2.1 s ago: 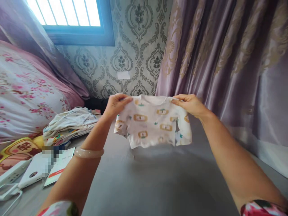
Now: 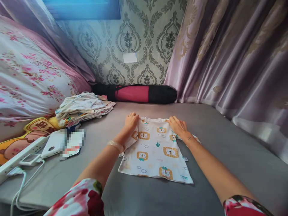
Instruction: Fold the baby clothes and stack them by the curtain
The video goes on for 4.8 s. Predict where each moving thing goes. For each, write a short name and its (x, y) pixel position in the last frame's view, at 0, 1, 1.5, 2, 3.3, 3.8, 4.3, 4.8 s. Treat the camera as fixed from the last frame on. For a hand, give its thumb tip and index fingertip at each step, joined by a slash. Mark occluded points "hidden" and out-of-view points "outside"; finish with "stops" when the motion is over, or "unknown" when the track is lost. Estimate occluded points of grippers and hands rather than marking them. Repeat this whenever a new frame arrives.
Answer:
white lion-print baby shirt: (155, 149) (155, 144) (155, 142) (154, 138) (154, 138) (153, 138) (153, 138) (153, 136)
left hand: (138, 118)/(138, 119) (143, 117)/(143, 117) (145, 116)/(143, 116) (132, 123)/(128, 126) (114, 118)/(110, 120) (110, 113)/(109, 114) (119, 129)/(116, 133) (130, 148)/(124, 153)
right hand: (168, 122)/(169, 122) (160, 118)/(161, 118) (160, 117)/(160, 118) (182, 123)/(182, 130) (205, 130)/(205, 132) (207, 124)/(208, 122) (201, 130)/(200, 131) (177, 153)/(185, 160)

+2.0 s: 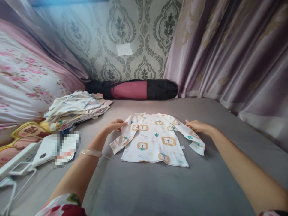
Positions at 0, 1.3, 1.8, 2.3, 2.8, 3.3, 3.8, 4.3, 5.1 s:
left hand: (129, 123)/(125, 127) (111, 118)/(107, 120) (106, 113)/(105, 114) (116, 131)/(113, 134) (128, 151)/(122, 157) (126, 150)/(120, 151) (169, 136)/(173, 136) (177, 138)/(176, 131) (167, 151)/(160, 138)
right hand: (184, 121)/(184, 128) (209, 127)/(210, 129) (212, 121)/(213, 119) (205, 128)/(204, 129) (179, 155)/(188, 162) (183, 155)/(191, 161) (180, 131)/(175, 130) (180, 127)/(176, 128) (158, 123)/(160, 117)

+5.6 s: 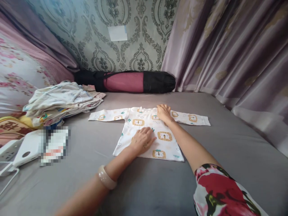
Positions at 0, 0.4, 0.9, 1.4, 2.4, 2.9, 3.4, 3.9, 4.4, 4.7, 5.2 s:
left hand: (156, 139)/(153, 132) (147, 133)/(142, 123) (146, 133)/(141, 125) (140, 134)/(135, 124) (138, 134)/(134, 125) (138, 136)/(135, 127) (147, 133)/(144, 126) (163, 122)/(164, 119) (170, 121)/(169, 115) stops
right hand: (158, 110)/(156, 109) (158, 109)/(156, 109) (148, 108)/(145, 107) (140, 107)/(137, 107) (133, 117)/(133, 113) (158, 143)/(156, 133) (161, 132)/(161, 125) (201, 120)/(203, 120) (199, 115)/(201, 115) (202, 98)/(203, 98) (196, 93)/(192, 91)

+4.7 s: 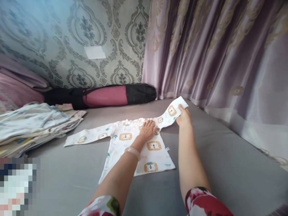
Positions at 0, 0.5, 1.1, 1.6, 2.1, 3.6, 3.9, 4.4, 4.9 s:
left hand: (156, 128)/(155, 122) (158, 128)/(154, 121) (154, 129)/(153, 121) (122, 130)/(124, 123) (122, 134)/(124, 120) (123, 131)/(126, 127) (124, 129)/(126, 126) (124, 130)/(125, 127) (129, 131)/(129, 126)
right hand: (179, 103)/(180, 104) (173, 100)/(169, 98) (157, 103)/(154, 101) (139, 117)/(139, 115) (126, 127)/(126, 126) (153, 118)/(156, 119) (154, 119)/(155, 119) (157, 121)/(155, 119) (131, 127)/(137, 120)

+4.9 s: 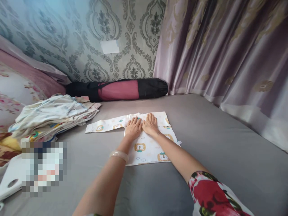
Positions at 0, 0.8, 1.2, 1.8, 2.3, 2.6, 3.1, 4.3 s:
right hand: (144, 121)/(148, 115) (161, 116)/(160, 112) (171, 127)/(171, 125) (174, 126)/(171, 125) (151, 119)/(154, 113) (151, 120)/(154, 114) (156, 118)/(161, 114) (147, 118)/(150, 114)

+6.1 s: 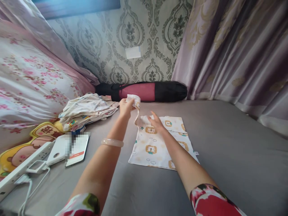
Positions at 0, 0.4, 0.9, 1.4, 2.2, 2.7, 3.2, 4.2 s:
left hand: (135, 99)/(133, 100) (159, 110)/(157, 111) (149, 121)/(147, 117) (151, 122)/(148, 119) (144, 117)/(143, 121) (142, 118)/(140, 119) (144, 116)/(142, 116) (155, 121)/(148, 117)
right hand: (148, 116)/(150, 111) (176, 117)/(167, 117) (170, 120)/(169, 117) (172, 123)/(174, 118) (162, 124)/(161, 119) (159, 125)/(159, 120) (160, 124)/(160, 119) (168, 123)/(171, 118)

